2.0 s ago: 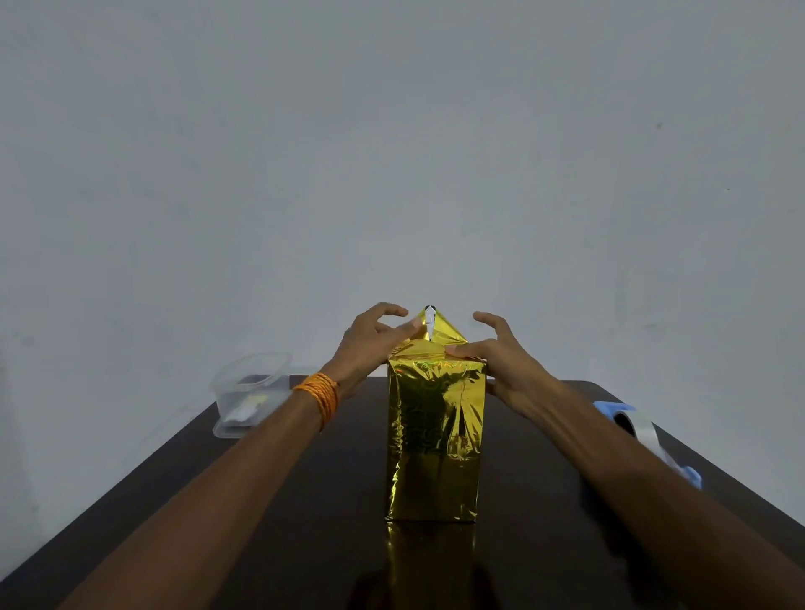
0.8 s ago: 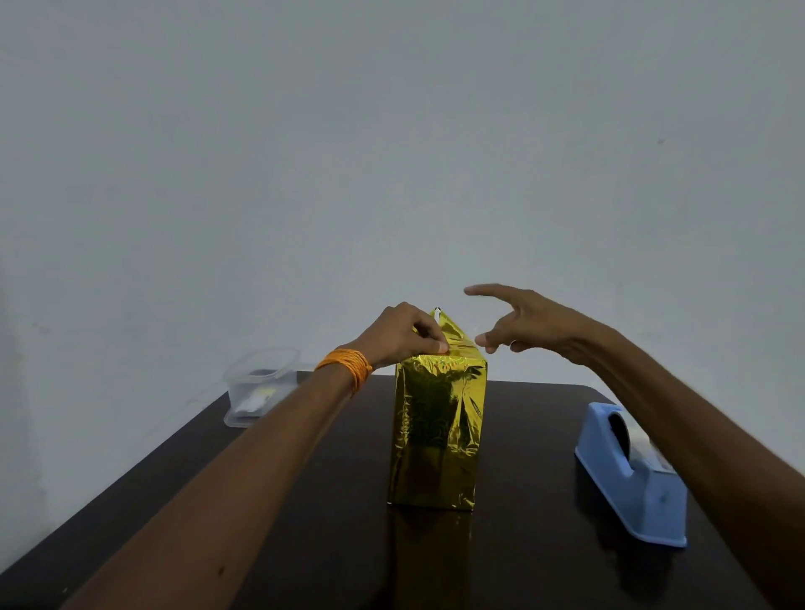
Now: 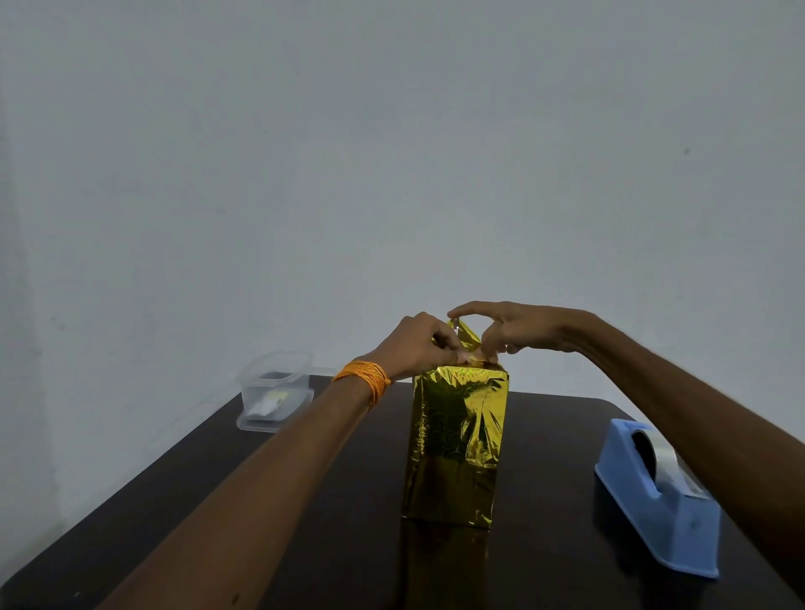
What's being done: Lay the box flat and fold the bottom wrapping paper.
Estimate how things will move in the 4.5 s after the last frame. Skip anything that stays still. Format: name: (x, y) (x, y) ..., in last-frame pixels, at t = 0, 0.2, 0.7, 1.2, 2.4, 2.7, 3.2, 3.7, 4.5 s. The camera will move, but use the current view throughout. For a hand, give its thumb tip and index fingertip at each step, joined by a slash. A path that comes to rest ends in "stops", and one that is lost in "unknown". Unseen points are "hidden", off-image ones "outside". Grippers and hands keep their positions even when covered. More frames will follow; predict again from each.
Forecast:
left hand: (466, 355)/(464, 353) (461, 352)/(461, 352) (461, 354)/(461, 353) (456, 355)/(457, 354) (474, 357)/(460, 357) (465, 352)/(452, 358) (468, 336)/(463, 331) (549, 332)/(555, 332) (646, 491)/(646, 473)
right hand: (480, 353)/(450, 319) (475, 359)/(449, 322) (479, 349)/(487, 326) (466, 357)/(473, 365) (493, 359)/(472, 388) (510, 362)/(494, 376) (538, 369)/(533, 377) (583, 392)/(575, 402) (711, 463)/(731, 494)

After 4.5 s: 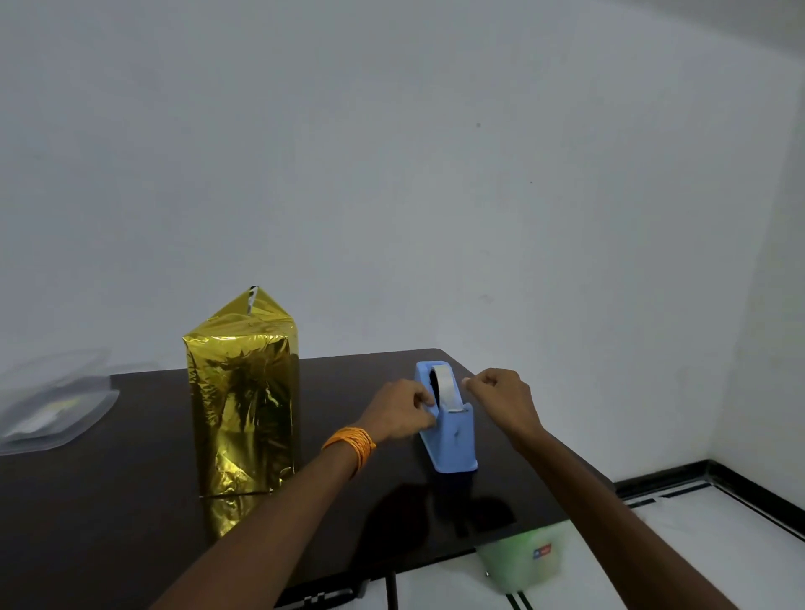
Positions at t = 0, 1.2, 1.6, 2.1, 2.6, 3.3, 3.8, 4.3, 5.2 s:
left hand: (428, 417)/(433, 402) (457, 434)/(436, 420) (458, 435)/(439, 411) (456, 437)/(438, 414) (383, 355)/(399, 359) (301, 304)/(302, 307) (200, 268)/(203, 271) (223, 307)/(221, 311) (226, 323)/(210, 319)
right hand: (471, 383)/(482, 404) (450, 390)/(462, 397) (460, 426)/(470, 436) (467, 433)/(488, 450) (425, 380)/(418, 388) (320, 301)/(297, 319) (247, 323)/(275, 304) (236, 327)/(257, 331) (233, 325)/(253, 334)

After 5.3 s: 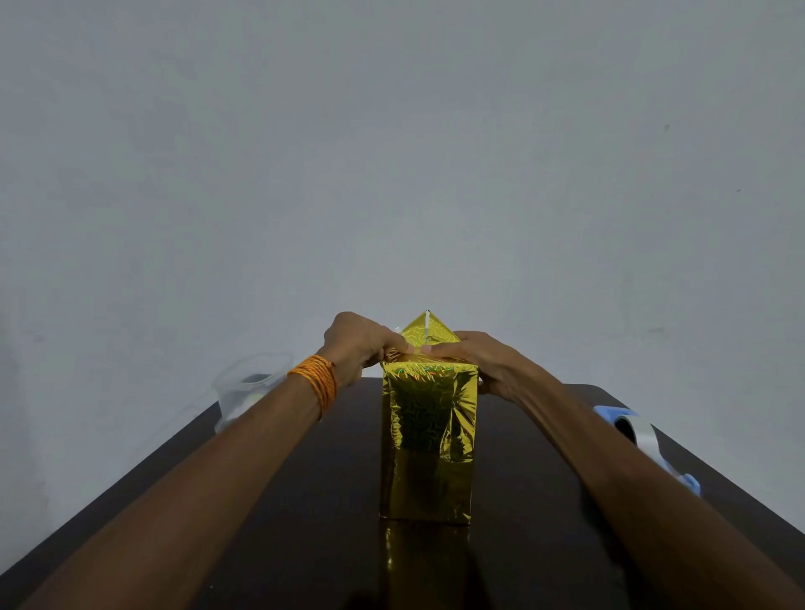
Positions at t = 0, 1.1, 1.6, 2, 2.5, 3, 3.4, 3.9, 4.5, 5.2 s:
left hand: (413, 347)/(395, 345) (398, 345)/(397, 353) (401, 342)/(417, 357) (395, 333)/(408, 349) (402, 337)/(408, 346) (397, 343)/(404, 352) (385, 341)/(388, 356) (386, 337)/(387, 376) (416, 360)/(418, 345) (420, 339)/(422, 343)
right hand: (420, 351)/(428, 359) (422, 350)/(432, 359) (422, 353)/(432, 361) (423, 352)/(432, 361) (421, 354)/(430, 363) (423, 340)/(437, 350) (456, 328)/(462, 323) (390, 392)/(424, 349) (448, 368)/(450, 356) (458, 342)/(448, 347)

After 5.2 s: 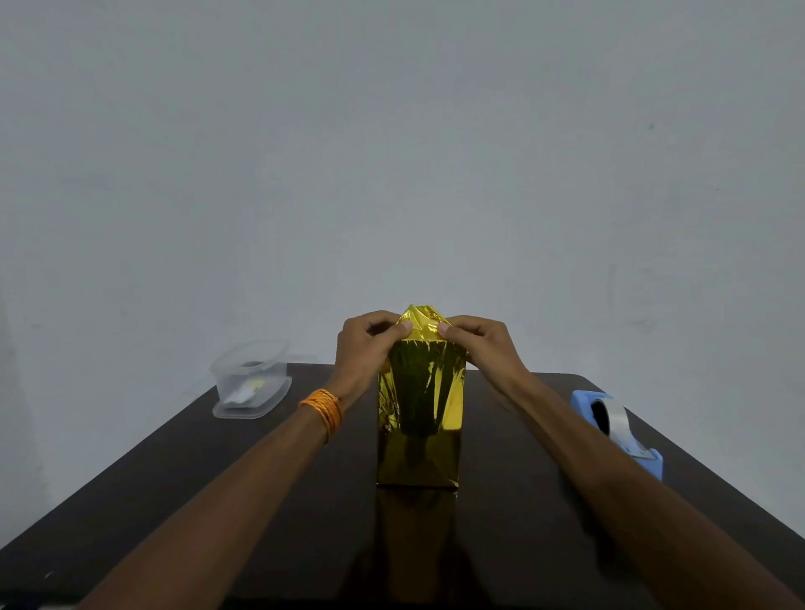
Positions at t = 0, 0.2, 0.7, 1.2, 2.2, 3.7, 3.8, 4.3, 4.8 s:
left hand: (408, 322)/(410, 327) (401, 327)/(398, 316) (391, 336)/(405, 330) (427, 304)/(421, 292) (639, 482)/(609, 476) (642, 481)/(613, 461) (640, 481)/(609, 456) (517, 337)/(523, 318) (405, 308)/(409, 318)
right hand: (444, 326)/(434, 331) (443, 333)/(440, 320) (447, 340)/(443, 318) (480, 315)/(473, 317) (634, 444)/(643, 451) (649, 503)/(679, 523) (657, 493)/(676, 516) (553, 361)/(558, 348) (443, 324)/(458, 286)

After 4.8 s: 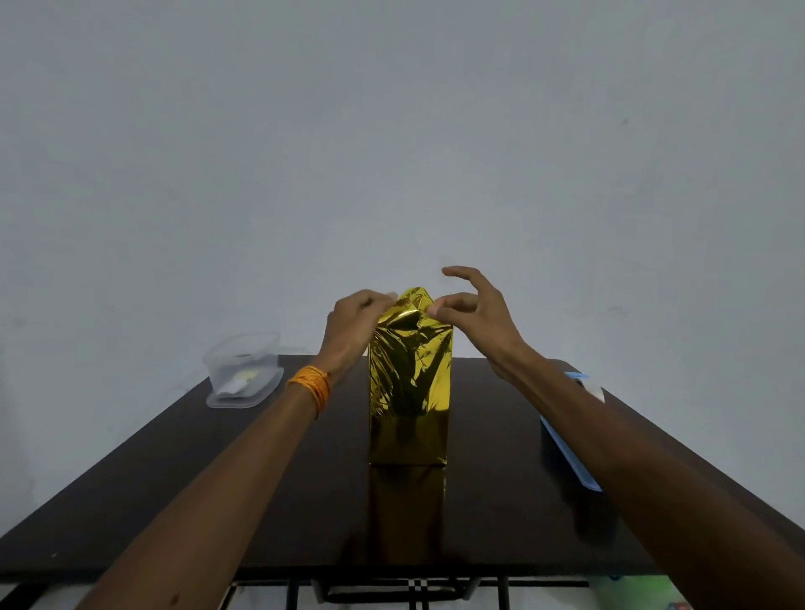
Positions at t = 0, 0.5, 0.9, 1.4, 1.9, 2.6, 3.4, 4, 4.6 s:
left hand: (393, 294)/(397, 305) (392, 301)/(390, 296) (388, 306)/(384, 290) (380, 318)/(391, 308) (386, 309)/(398, 314) (442, 333)/(432, 315) (456, 355)/(421, 326) (456, 363)/(422, 319) (456, 366)/(423, 323)
right hand: (429, 309)/(444, 274) (423, 300)/(430, 277) (421, 310)/(433, 281) (422, 317)/(432, 291) (412, 306)/(425, 296) (421, 326)/(429, 296) (445, 295)/(449, 296) (411, 281)/(409, 284) (400, 288)/(394, 264)

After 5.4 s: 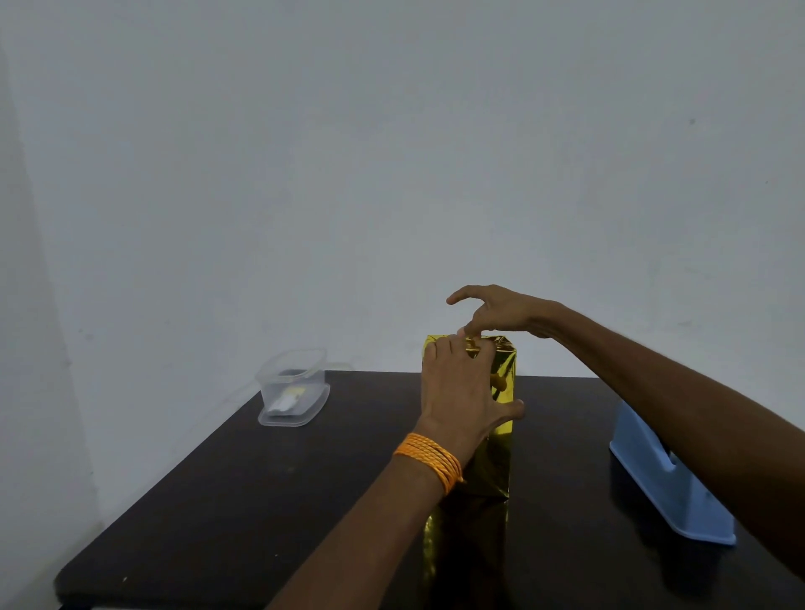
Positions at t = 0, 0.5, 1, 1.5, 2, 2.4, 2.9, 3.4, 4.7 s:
left hand: (521, 396)/(483, 338) (522, 396)/(487, 339) (522, 397)/(484, 338) (519, 396)/(483, 334) (446, 307)/(431, 314) (460, 342)/(451, 330) (464, 346)/(453, 332) (461, 341)/(452, 330) (436, 367)/(437, 380)
right hand: (458, 332)/(447, 305) (458, 337)/(458, 306) (478, 331)/(498, 345) (479, 344)/(481, 343) (475, 343)/(479, 342) (472, 342)/(478, 343) (473, 341)/(479, 344) (475, 342)/(479, 344) (500, 383)/(489, 381)

